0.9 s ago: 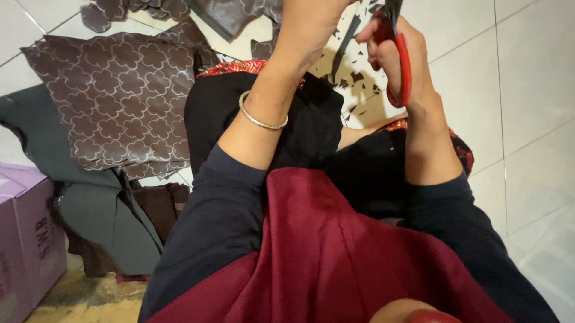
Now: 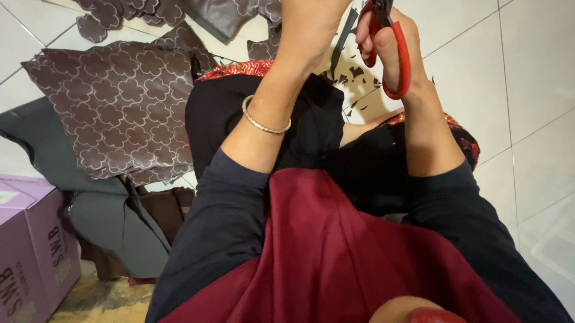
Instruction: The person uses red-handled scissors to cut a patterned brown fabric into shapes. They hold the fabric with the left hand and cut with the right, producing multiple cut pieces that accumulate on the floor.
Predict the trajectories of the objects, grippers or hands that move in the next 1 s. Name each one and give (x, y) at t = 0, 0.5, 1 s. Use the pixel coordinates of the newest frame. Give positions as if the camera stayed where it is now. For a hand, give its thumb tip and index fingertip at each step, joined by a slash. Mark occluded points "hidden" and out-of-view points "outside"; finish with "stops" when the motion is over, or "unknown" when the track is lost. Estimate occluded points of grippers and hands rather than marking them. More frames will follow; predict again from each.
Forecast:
left hand: outside/(355, 6) outside outside
right hand: (388, 40)/(362, 42) (378, 34)/(360, 39) (374, 32)/(359, 41)

